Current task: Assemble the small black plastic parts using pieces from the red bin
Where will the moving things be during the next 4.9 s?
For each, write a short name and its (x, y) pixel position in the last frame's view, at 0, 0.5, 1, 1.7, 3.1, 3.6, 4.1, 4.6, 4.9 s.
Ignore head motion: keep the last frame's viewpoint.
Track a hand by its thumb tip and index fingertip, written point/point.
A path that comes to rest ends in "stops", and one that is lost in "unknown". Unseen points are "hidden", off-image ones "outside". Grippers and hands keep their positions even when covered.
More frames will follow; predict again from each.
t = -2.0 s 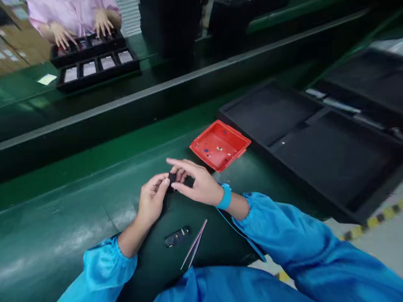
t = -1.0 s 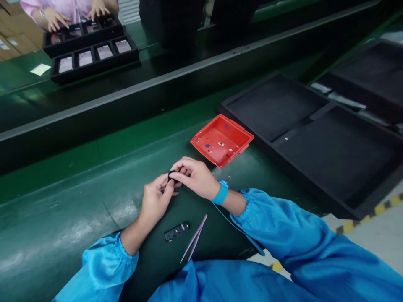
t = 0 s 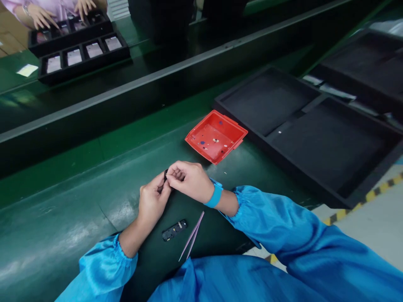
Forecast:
left hand: (170, 182)/(173, 175) (171, 182)/(175, 175) (172, 180)/(175, 173) (171, 179)/(174, 173) (173, 180)/(176, 174) (174, 181)/(178, 175) (174, 183)/(178, 179) (162, 174)/(160, 169) (162, 173)/(163, 168)
right hand: (170, 177)/(169, 178) (171, 176)/(170, 176) (167, 176)/(169, 177) (166, 174)/(167, 175) (172, 177)/(163, 168) (168, 178)/(165, 174) (168, 179)/(167, 176) (167, 180)/(162, 170) (171, 175)/(162, 169)

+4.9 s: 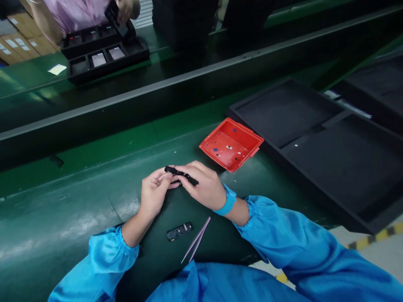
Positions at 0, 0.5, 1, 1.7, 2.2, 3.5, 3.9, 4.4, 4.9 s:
small black plastic part: (181, 175) (171, 174) (174, 172) (172, 236) (168, 239) (176, 232) stops
small black plastic part: (57, 160) (57, 160) (57, 160) (57, 160) (57, 160) (192, 172) (196, 172) (187, 173) (184, 177)
left hand: (173, 173)/(173, 168) (169, 173)/(172, 171) (173, 173)/(173, 168) (153, 163)/(151, 154) (129, 153)/(126, 142) (178, 178)/(179, 172) (180, 176)/(182, 178) (182, 176)/(184, 177) (183, 178)/(186, 178)
right hand: (181, 176)/(174, 169) (180, 178)/(171, 173) (181, 177)/(174, 173) (180, 236)/(183, 237) (175, 260)/(171, 238) (180, 171)/(177, 169) (184, 172)/(183, 173) (185, 173)/(177, 171) (187, 175)/(179, 170)

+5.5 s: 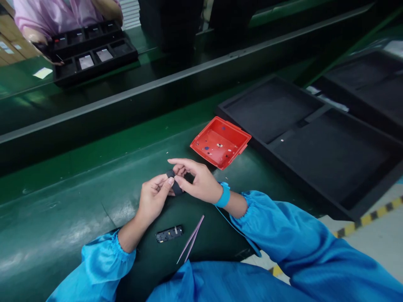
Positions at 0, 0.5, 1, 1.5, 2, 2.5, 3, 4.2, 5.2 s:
left hand: (175, 179)/(178, 180) (170, 174)/(174, 169) (181, 186)/(181, 170) (179, 182)/(179, 176) (180, 182)/(179, 175) (170, 179)/(175, 177) (175, 180)/(174, 174) (173, 183)/(173, 181) (174, 181)/(174, 179)
right hand: (177, 177)/(168, 162) (173, 177)/(167, 165) (169, 182)/(166, 169) (171, 176)/(165, 174) (176, 169)/(170, 175) (172, 172)/(165, 168) (175, 172)/(171, 168) (172, 178)/(174, 177) (171, 177)/(174, 176)

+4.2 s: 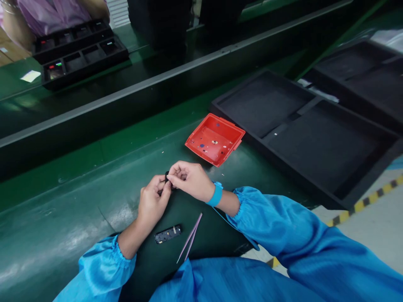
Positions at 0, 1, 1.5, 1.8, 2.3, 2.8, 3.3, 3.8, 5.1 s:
left hand: (169, 183)/(170, 181) (170, 181)/(170, 179) (169, 182)/(170, 178) (168, 175)/(165, 173) (169, 176)/(166, 175) (167, 174)/(164, 173) (173, 179)/(170, 176) (173, 182)/(170, 180) (164, 175)/(161, 172)
right hand: (168, 178)/(170, 177) (167, 178)/(170, 177) (170, 178)/(172, 176) (195, 153)/(195, 154) (213, 140)/(204, 139) (203, 149)/(201, 153) (174, 176)/(163, 168) (169, 179)/(161, 175) (169, 179)/(167, 172)

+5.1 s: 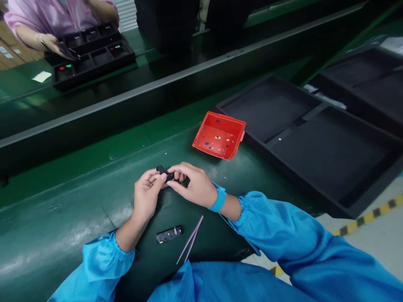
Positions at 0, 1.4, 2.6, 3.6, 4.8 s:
small black plastic part: (171, 175) (162, 237) (169, 240) stops
small black plastic part: (3, 181) (3, 181) hidden (79, 152) (171, 173)
left hand: (166, 175)/(164, 172) (141, 163)/(146, 161) (31, 179)/(24, 175) (92, 150)/(92, 146) (175, 175)/(177, 170)
right hand: (171, 180)/(169, 173) (169, 236)/(171, 237) (159, 214)/(162, 217) (161, 187)/(162, 191) (177, 169)/(168, 167)

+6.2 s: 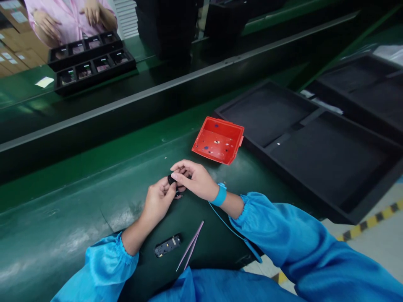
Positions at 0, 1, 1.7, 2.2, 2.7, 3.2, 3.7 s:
left hand: (180, 183)/(181, 183) (176, 188)/(179, 186) (176, 185)/(180, 186) (176, 184)/(179, 188) (174, 185)/(177, 189) (177, 178)/(172, 170) (179, 182)/(180, 178)
right hand: (171, 177)/(172, 172) (177, 182)/(175, 184) (174, 180)/(174, 181) (173, 180)/(174, 181) (175, 180)/(175, 181) (211, 147)/(208, 149) (179, 173)/(173, 165)

